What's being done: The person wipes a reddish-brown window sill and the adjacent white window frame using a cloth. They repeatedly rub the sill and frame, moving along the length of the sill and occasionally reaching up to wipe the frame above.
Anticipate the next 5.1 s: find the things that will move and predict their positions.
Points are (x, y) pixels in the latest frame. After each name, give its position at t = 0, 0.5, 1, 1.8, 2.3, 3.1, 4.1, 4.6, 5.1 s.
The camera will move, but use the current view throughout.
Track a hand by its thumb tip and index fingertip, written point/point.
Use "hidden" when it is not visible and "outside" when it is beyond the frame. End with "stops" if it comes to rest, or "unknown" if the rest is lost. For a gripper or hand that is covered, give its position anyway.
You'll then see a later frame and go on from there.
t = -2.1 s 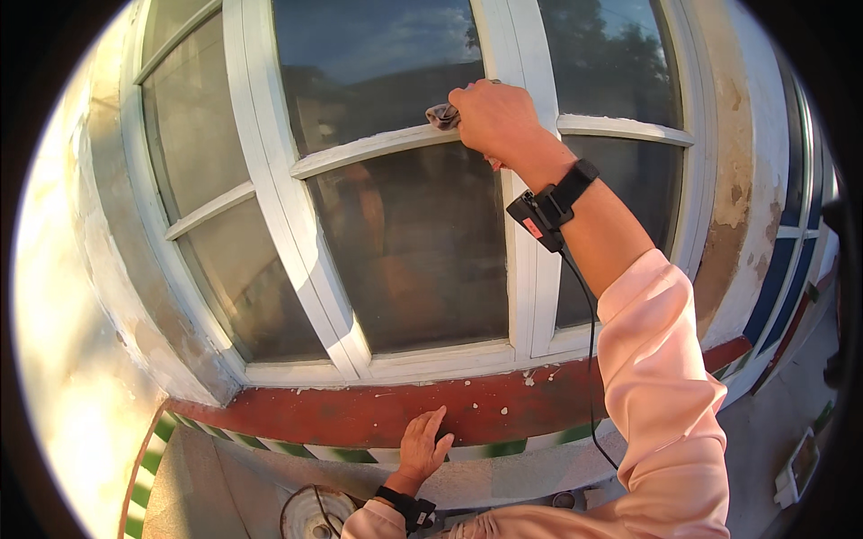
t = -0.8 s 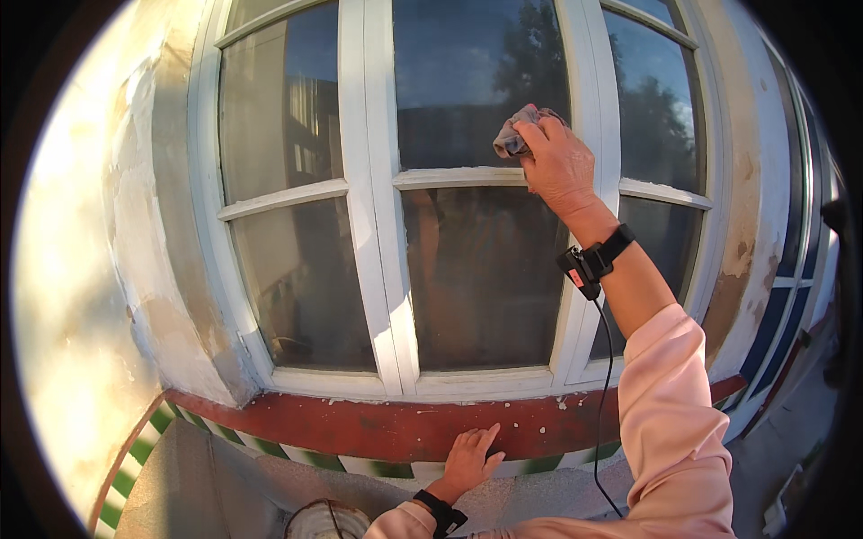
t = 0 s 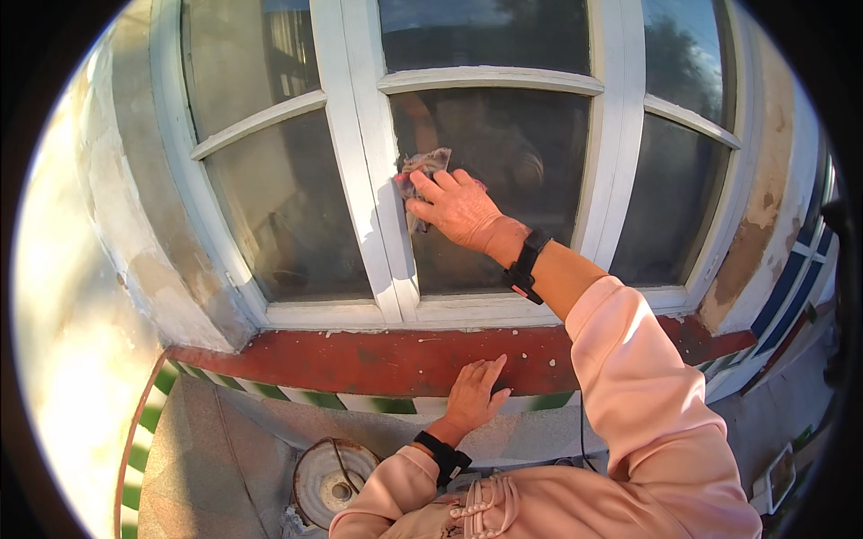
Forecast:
grey checked cloth with pink trim: (423, 177) (533, 118) (545, 179) (445, 255) (512, 194) (525, 242) (549, 306) (593, 335) (599, 335)
left hand: (505, 391)/(502, 355) (501, 391)/(499, 354) (503, 392)/(501, 352) (500, 392)/(500, 349) (500, 392)/(498, 349) (500, 393)/(500, 353) (494, 398)/(498, 370) (499, 388)/(503, 362) (593, 352)/(597, 321)
right hand: (435, 211)/(422, 205) (539, 140)/(525, 123) (547, 196)/(541, 181) (458, 272)/(453, 266) (523, 216)/(508, 204) (534, 257)/(533, 240) (552, 305)/(552, 293) (624, 335)/(631, 326) (645, 366)/(648, 360)

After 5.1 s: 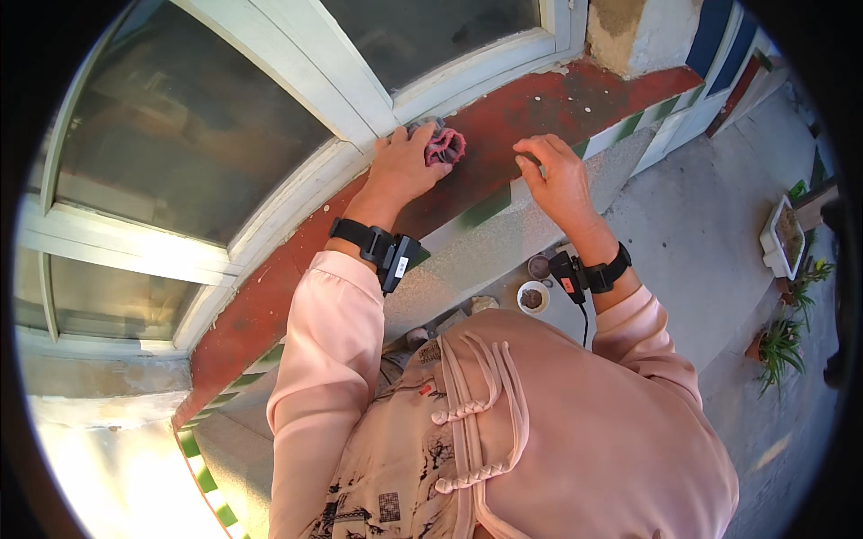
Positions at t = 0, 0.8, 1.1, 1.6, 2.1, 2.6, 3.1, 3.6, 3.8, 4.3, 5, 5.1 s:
grey checked cloth with pink trim: (442, 143) (482, 176) (487, 176) (468, 149) (505, 112) (529, 35) (460, 78) (501, 28) outside outside hidden hidden
left hand: (442, 168)/(430, 128) (458, 192)/(480, 150) (461, 196)/(475, 146) (444, 153)/(444, 139) (523, 161)/(504, 123) (382, 226)/(373, 204) (386, 225)/(379, 208) (389, 228)/(383, 214) stops
right hand: (521, 158)/(521, 149) (539, 158)/(534, 151) (541, 166)/(535, 155) (536, 162)/(530, 143) (506, 105)/(496, 86) (537, 52)/(531, 42) (428, 103)/(424, 97) (516, 35)/(502, 26) outside outside unknown

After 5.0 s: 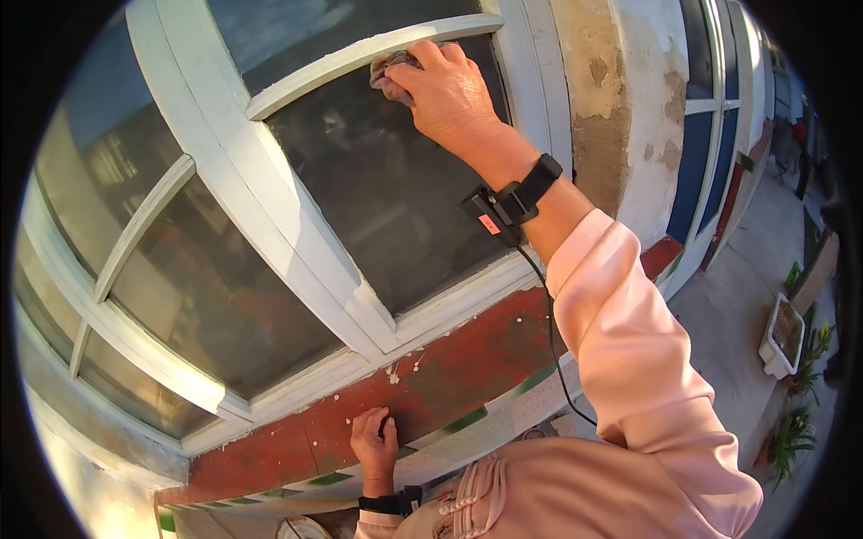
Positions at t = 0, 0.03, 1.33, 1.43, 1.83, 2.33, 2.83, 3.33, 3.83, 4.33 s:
grey checked cloth with pink trim: (392, 71) (391, 74) (300, 144) (341, 187) (415, 299) (375, 182) (442, 204) (463, 276) (475, 350) (458, 364)
left hand: (389, 421)/(385, 411) (390, 421)/(385, 411) (409, 435)/(410, 426) (409, 434)/(410, 426) (409, 439)/(411, 431) (413, 433)/(415, 425) (430, 433)/(433, 425) (435, 431)/(437, 421) (422, 412)/(421, 400) (418, 421)/(418, 411)
right hand: (416, 94)/(401, 80) (411, 95)/(397, 83) (320, 176)/(314, 172) (347, 218)/(342, 211) (426, 315)/(426, 315) (393, 198)/(386, 196) (462, 225)/(458, 219) (472, 278)/(466, 279) (480, 325)/(479, 306) (462, 383)/(448, 358)

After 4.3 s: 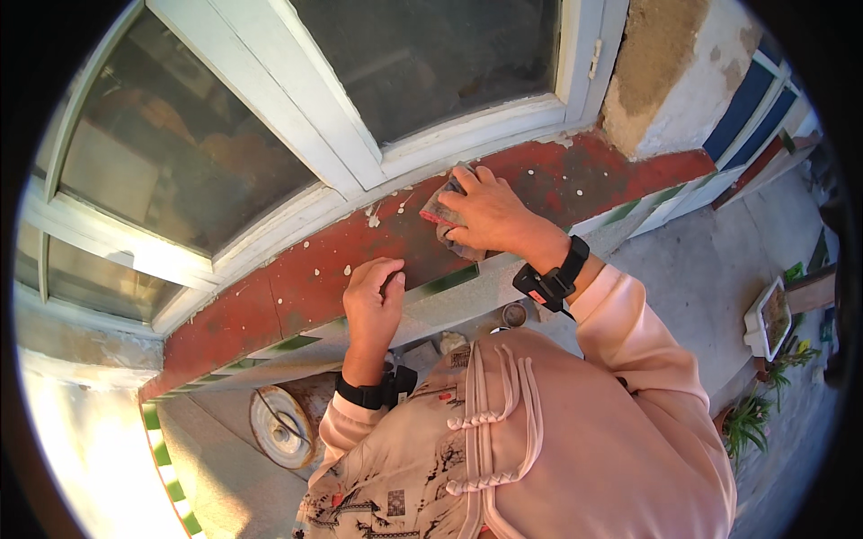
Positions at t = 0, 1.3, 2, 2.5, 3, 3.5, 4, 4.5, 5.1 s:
grey checked cloth with pink trim: (452, 213) (417, 214) (438, 213) (341, 247) (294, 265) (479, 194) (396, 252) (255, 314) (491, 226)
left hand: (398, 276)/(398, 263) (371, 294)/(367, 277) (447, 241)/(443, 203) (334, 268)/(336, 238) (296, 277)/(298, 261) (468, 212)/(484, 197) (382, 276)/(395, 255) (256, 326)/(251, 312) (475, 240)/(490, 227)
right hand: (454, 236)/(441, 205) (411, 234)/(416, 197) (488, 222)/(483, 211) (482, 236)/(478, 229) (489, 247)/(481, 240) (528, 250)/(523, 241) (524, 236)/(517, 230) (497, 245)/(489, 238) (545, 257)/(540, 248)

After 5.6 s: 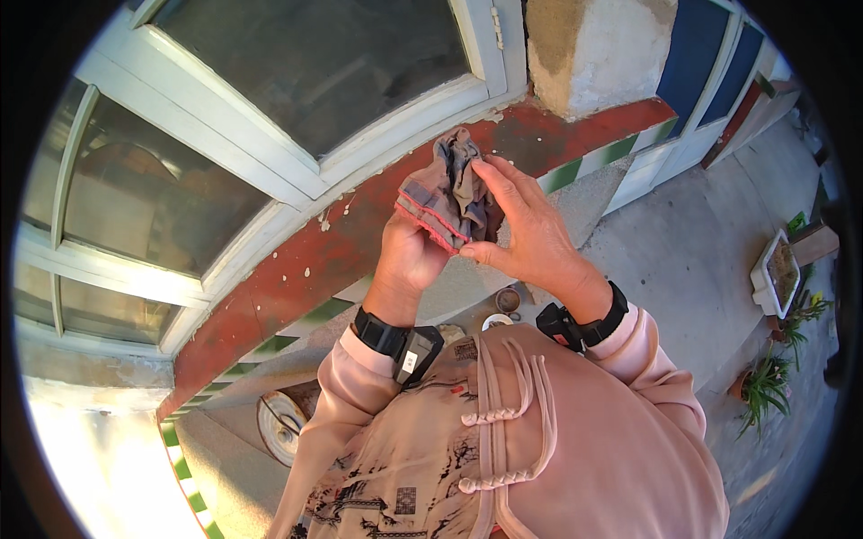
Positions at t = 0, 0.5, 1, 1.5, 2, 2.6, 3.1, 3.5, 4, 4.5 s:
grey checked cloth with pink trim: (449, 193) (453, 213) (490, 266) (536, 283) (583, 287) (502, 287) (491, 330) (468, 320) (460, 293) (369, 294)
left hand: (427, 184)/(444, 168) (385, 210)/(422, 188) (393, 236)/(432, 226) (452, 251)/(493, 243) (512, 281)/(530, 259) (485, 282)/(502, 264) (474, 322)/(488, 307) (417, 304)/(405, 303) (425, 314)/(407, 320) (326, 285)/(367, 288)
right hand: (471, 245)/(480, 166) (533, 213)/(529, 202) (580, 271)/(567, 261) (600, 278)/(592, 275) (599, 239)/(593, 231) (535, 345)/(528, 326) (524, 317)/(518, 296) (491, 302)/(501, 293) (460, 257)/(473, 258) (382, 298)/(375, 282)

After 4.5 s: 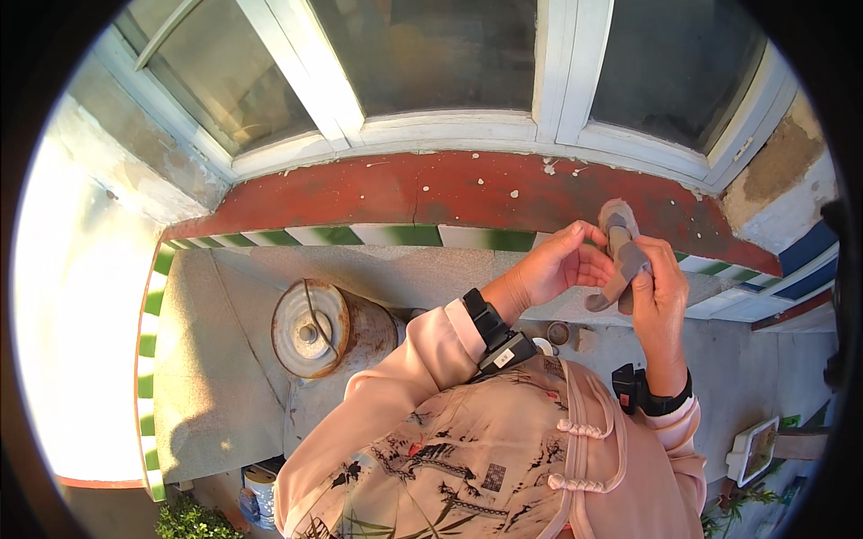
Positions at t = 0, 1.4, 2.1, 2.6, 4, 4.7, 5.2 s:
grey checked cloth with pink trim: (619, 255) (219, 188) (251, 166) (319, 147) (292, 123) (217, 25) (292, 134)
left hand: (576, 220)/(598, 249) (222, 187)/(212, 186) (257, 173)/(251, 159) (322, 148)/(318, 142) (288, 133)/(287, 115) (229, 39)/(224, 19) (291, 150)/(296, 137)
right hand: (632, 266)/(632, 250) (577, 240)/(576, 222) (570, 252)/(572, 231) (565, 253)/(567, 231) (556, 262)/(562, 233) (555, 266)/(562, 235) (558, 253)/(564, 230)

